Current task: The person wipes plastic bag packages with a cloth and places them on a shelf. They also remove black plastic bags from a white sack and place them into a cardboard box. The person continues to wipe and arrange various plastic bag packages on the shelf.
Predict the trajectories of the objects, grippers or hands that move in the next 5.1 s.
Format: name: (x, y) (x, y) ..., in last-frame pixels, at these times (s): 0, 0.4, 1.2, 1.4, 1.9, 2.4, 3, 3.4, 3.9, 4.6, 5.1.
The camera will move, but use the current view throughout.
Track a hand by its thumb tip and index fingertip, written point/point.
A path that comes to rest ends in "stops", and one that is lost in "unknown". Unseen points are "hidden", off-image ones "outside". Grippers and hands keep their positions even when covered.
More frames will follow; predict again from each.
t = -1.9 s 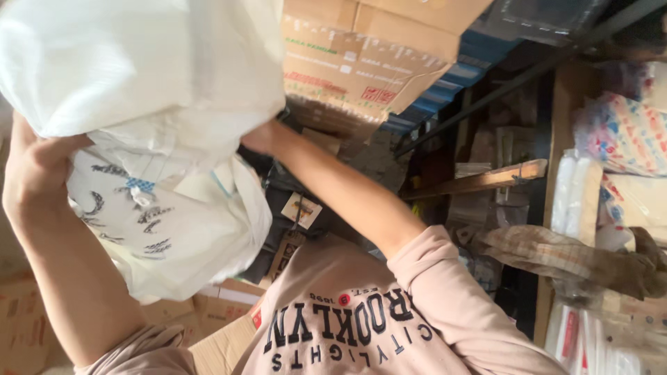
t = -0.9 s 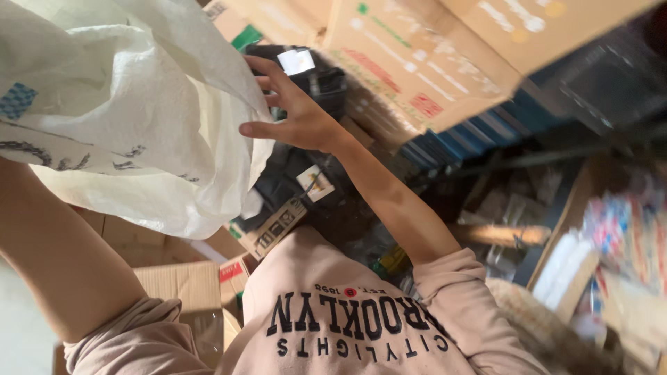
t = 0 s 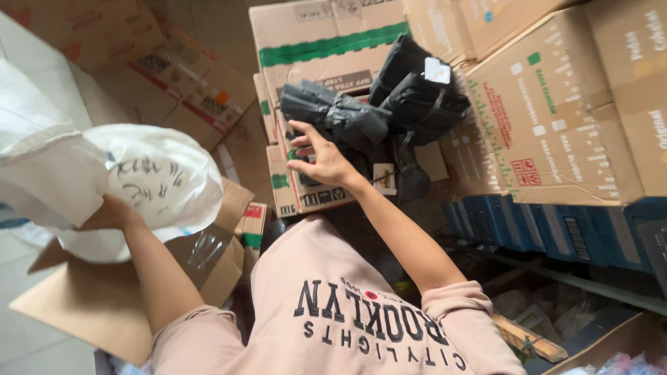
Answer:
white woven sack: (104, 177) (134, 241) (154, 210) (154, 210) (154, 210) (154, 210) (154, 210) (154, 210) (154, 210) (154, 210) (167, 221)
left hand: (106, 190)/(57, 208) (179, 256)/(126, 269) (346, 209)/(341, 207) (379, 221)/(376, 214) (419, 241)/(421, 241) (417, 285)/(419, 277) (436, 330)/(439, 328) outside outside outside outside
right hand: (289, 168)/(292, 123) (277, 196)/(276, 158) (379, 200)/(385, 187) (390, 218)/(396, 209) (398, 301)/(405, 300) outside outside outside outside outside (159, 233)/(166, 178)

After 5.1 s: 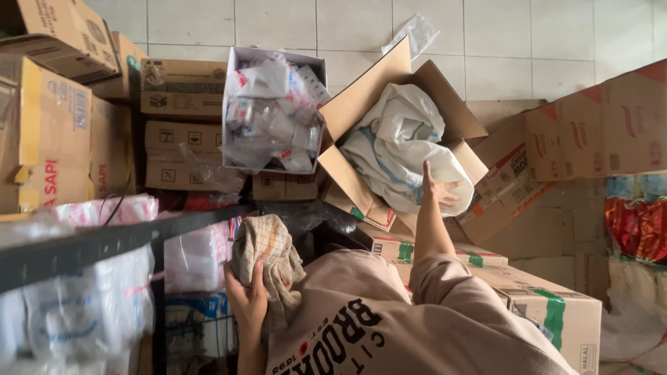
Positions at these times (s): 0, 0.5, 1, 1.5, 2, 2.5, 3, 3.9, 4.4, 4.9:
white woven sack: (406, 151) (394, 141) (448, 139) (400, 139) (396, 135) stops
beige checked cloth: (268, 262) (274, 234) (279, 216) (264, 229) (261, 230) (275, 238) (278, 249) (241, 283) outside outside
flat white bag pack with red and blue corner: (261, 80) (261, 80) (261, 80) (261, 80) (261, 80) (261, 80) (263, 82) (200, 188) outside outside
bundle of long red and blue printed bag packs: hidden hidden hidden hidden hidden hidden hidden (272, 201) (239, 370) outside
clear plastic wrapper bag: hidden hidden hidden hidden hidden hidden hidden (261, 211) outside outside
left hand: (259, 263)/(247, 256) (269, 226)/(251, 226) (275, 214)/(250, 204) (260, 225)/(244, 224) (254, 228)/(245, 234) (266, 232)/(253, 241) (270, 241)/(255, 251) (241, 291)/(217, 288) outside outside
right hand: (420, 160)/(464, 180) (354, 168)/(384, 141) (456, 148)/(477, 139) (380, 162)/(392, 141) (317, 112)/(318, 93) (273, 90)/(272, 70) (276, 99)/(293, 78) (250, 187)/(246, 181) outside/(220, 371) outside

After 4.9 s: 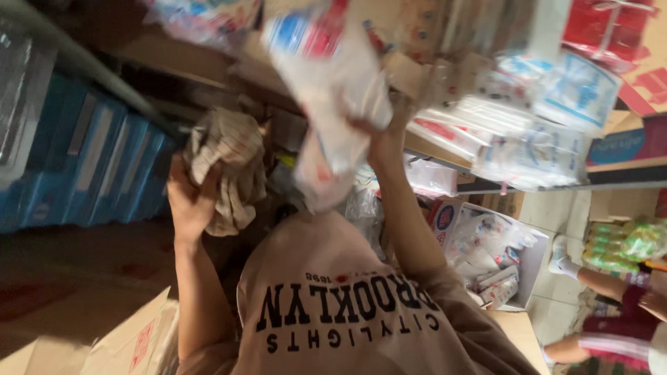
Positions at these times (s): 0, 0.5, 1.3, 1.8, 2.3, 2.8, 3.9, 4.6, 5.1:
beige checked cloth: (227, 167) (211, 165) (313, 152) (366, 180) (400, 189) (405, 212) (528, 156) (557, 169) (484, 162)
flat white bag pack with red and blue corner: (328, 78) (331, 41) hidden hidden (316, 57) (484, 149) (478, 157) (494, 157) (521, 161)
bundle of long red and blue printed bag packs: (323, 172) (263, 54) stops
clear plastic wrapper bag: (323, 179) (256, 57) (281, 53) stops
left hand: (215, 167)/(204, 165) (200, 162)/(191, 162) (314, 166)/(305, 134) unknown
right hand: (352, 123)/(366, 99) (337, 38)/(340, 34) (305, 182)/(340, 133) (365, 192)/(374, 172) (411, 205)/(412, 190) (441, 211)/(431, 194) (512, 169)/(536, 150) (534, 175)/(559, 161) (459, 195)/(469, 173)

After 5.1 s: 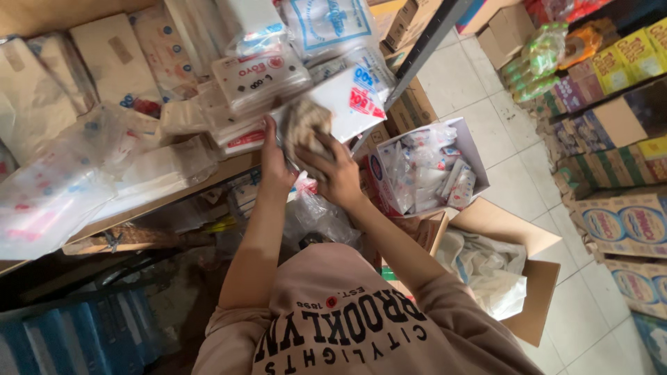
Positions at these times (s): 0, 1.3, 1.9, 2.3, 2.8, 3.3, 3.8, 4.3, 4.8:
beige checked cloth: (307, 133) (262, 207) (213, 207) (261, 216) (281, 210) (277, 213) (288, 209) (276, 215) (262, 225)
flat white bag pack with red and blue corner: (339, 106) (233, 175) (200, 186) (62, 66) (122, 46) (122, 45) (118, 68) stops
clear plastic wrapper bag: (75, 177) (75, 177) (75, 177) (75, 177) (75, 177) (75, 177) (75, 177) (75, 177) (88, 179)
left hand: (264, 117)/(292, 106) (258, 207)/(262, 162) (179, 214)/(202, 177) (18, 37)/outside (167, 100)/(133, 67) (172, 91)/(118, 64) (166, 90)/(117, 66) (134, 174)/(73, 108) (120, 197)/(70, 140)
right hand: (316, 173)/(301, 153) (273, 247)/(255, 226) (233, 243)/(215, 229) (263, 217)/(252, 202) (280, 213)/(273, 197) (279, 222)/(269, 206) (292, 217)/(283, 202) (281, 220)/(271, 207) (260, 217)/(261, 214)

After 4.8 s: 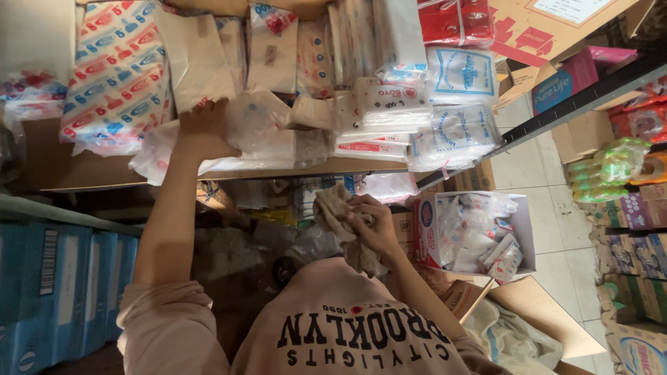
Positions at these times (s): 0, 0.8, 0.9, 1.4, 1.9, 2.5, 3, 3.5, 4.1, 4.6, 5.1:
beige checked cloth: (347, 224) (369, 263) (375, 272) (384, 293) (410, 302) (465, 311) (529, 299) (438, 290) (398, 227) (380, 228) (429, 186)
bundle of long red and blue printed bag packs: (203, 141) (323, 205) (332, 212) (341, 243) (373, 238) (412, 265) (467, 242) (383, 221) (386, 233) (380, 225) (386, 247)
clear plastic wrapper bag: (219, 135) (329, 203) (337, 210) (336, 242) (364, 233) (352, 239) (349, 234) hidden hidden hidden hidden
left hand: (237, 158)/(223, 100) (319, 213)/(315, 182) (318, 224)/(326, 191) (344, 252)/(358, 237) (357, 245)/(361, 219) (320, 222)/(324, 214) (341, 240)/(338, 220) (364, 208)/(389, 199) (381, 210)/(403, 203) (370, 198)/(396, 202) (380, 217)/(397, 217)
right hand: (348, 216)/(348, 214) (351, 227)/(365, 196) (355, 233)/(374, 202) (373, 261)/(379, 241) (391, 268)/(407, 247) (444, 288)/(450, 265) (493, 275)/(513, 258) (425, 282)/(432, 262) (385, 256)/(395, 232) (360, 257)/(365, 239) (409, 209)/(423, 192)

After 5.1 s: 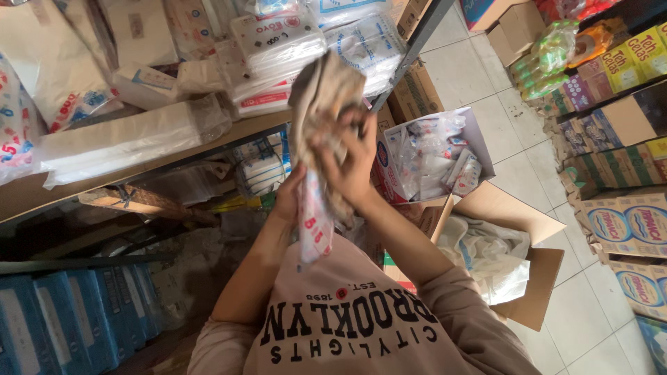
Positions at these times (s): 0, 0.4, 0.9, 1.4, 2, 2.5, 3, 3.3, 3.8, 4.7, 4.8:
beige checked cloth: (326, 115) (300, 169) (353, 226) (352, 212) (314, 194) (301, 167) (297, 176) (155, 53) (153, 70) (197, 92) (197, 92)
bundle of long red and blue printed bag packs: (314, 193) (258, 139) (288, 165) (275, 161) (277, 148) (278, 171) (175, 190) (159, 193) (158, 132) (197, 17) (202, 13)
left hand: (301, 166)/(322, 161) (269, 149)/(256, 132) (260, 178)/(271, 149) (265, 190)/(279, 141) (267, 166)/(294, 152) (262, 161)/(288, 151) (140, 196)/(152, 170) (116, 197)/(126, 169) (130, 122)/(134, 109) outside outside
right hand: (316, 145)/(321, 122) (293, 221)/(302, 167) (345, 203)/(337, 174) (323, 201)/(326, 182) (311, 227)/(306, 194) (302, 203)/(296, 191) (275, 152)/(271, 135) (136, 48)/(129, 18) (161, 101)/(144, 65) outside outside

